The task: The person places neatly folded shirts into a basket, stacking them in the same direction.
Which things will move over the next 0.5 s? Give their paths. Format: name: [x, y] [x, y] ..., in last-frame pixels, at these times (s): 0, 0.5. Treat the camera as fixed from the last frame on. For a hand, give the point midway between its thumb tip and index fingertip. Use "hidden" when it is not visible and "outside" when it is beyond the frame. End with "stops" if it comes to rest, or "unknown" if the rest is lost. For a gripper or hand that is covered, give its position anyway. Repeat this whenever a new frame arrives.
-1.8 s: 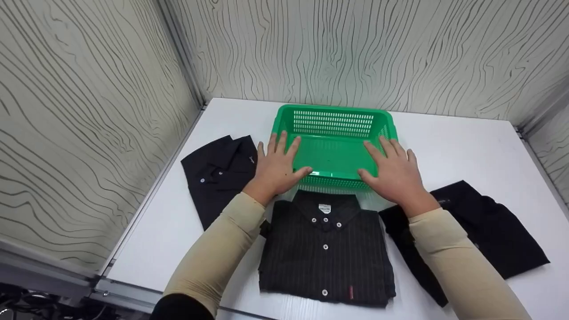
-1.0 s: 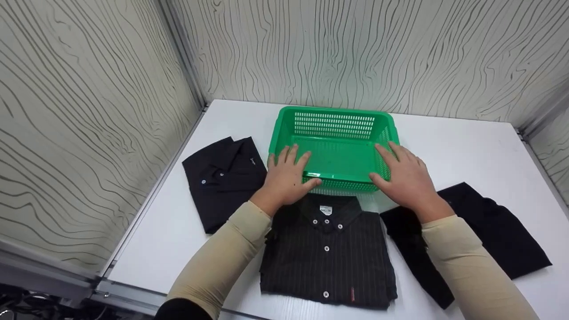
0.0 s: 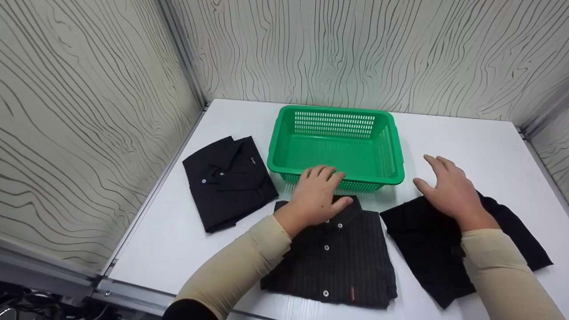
left hand: [354, 194] [370, 204]
right hand: [426, 175] [459, 183]

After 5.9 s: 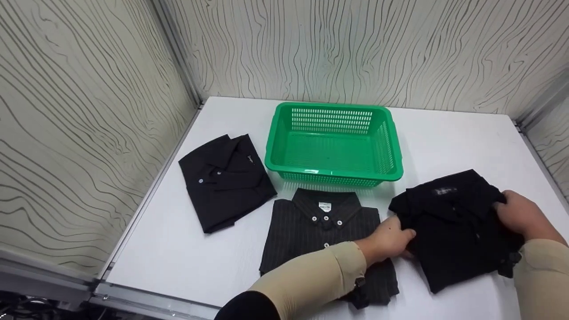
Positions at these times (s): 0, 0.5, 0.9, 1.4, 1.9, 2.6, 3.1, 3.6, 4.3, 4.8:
folded plain black shirt with dark collar label: [457, 228] [456, 220] [456, 212] [438, 199] [418, 187] [396, 184] [398, 186] [389, 181] [369, 174] [357, 168]
left hand: [421, 238] [421, 233] [420, 224] [398, 205] [371, 188] [351, 175] [347, 178] [336, 169] [320, 160] [310, 153]

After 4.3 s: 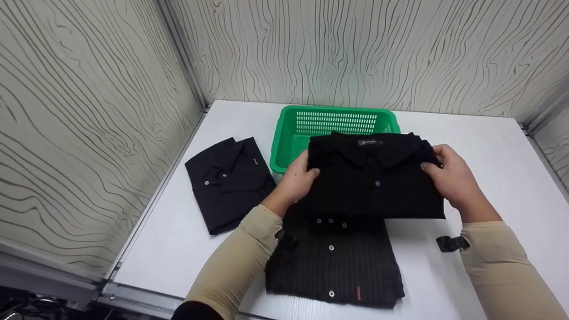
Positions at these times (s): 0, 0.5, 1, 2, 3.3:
folded plain black shirt with dark collar label: [373, 177] [361, 171] [355, 163] [345, 149] [341, 135]
left hand: [324, 163] [315, 155] [308, 148] [302, 136] [302, 124]
right hand: [429, 167] [417, 160] [409, 153] [399, 140] [394, 128]

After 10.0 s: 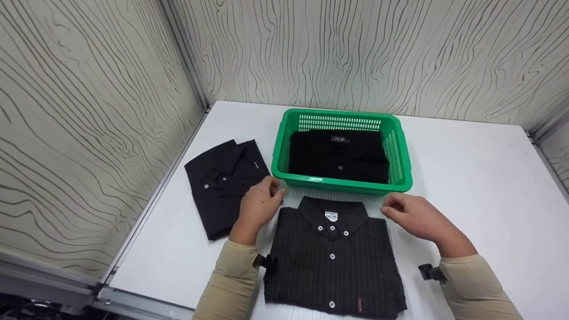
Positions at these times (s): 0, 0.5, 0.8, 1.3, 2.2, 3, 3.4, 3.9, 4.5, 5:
folded dark gray pinstriped shirt: [333, 260] [333, 260] [333, 260] [333, 260] [334, 259] [332, 258] [333, 256] [336, 252] [340, 243] [340, 228]
left hand: [289, 195] [290, 213] [289, 224] [291, 233] [295, 243] [300, 236] [301, 240] [302, 239] [299, 228] [295, 210]
right hand: [388, 218] [387, 235] [392, 242] [390, 252] [385, 261] [374, 255] [374, 246] [381, 246] [390, 239] [392, 221]

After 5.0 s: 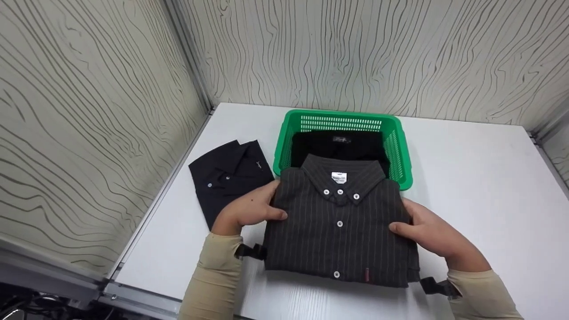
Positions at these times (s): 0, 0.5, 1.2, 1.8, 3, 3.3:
folded dark gray pinstriped shirt: [340, 225] [340, 206] [339, 185] [342, 170] [343, 152] [344, 145]
left hand: [296, 208] [294, 195] [293, 172] [295, 158] [297, 141] [298, 135]
right hand: [391, 219] [395, 202] [396, 180] [399, 166] [399, 147] [399, 141]

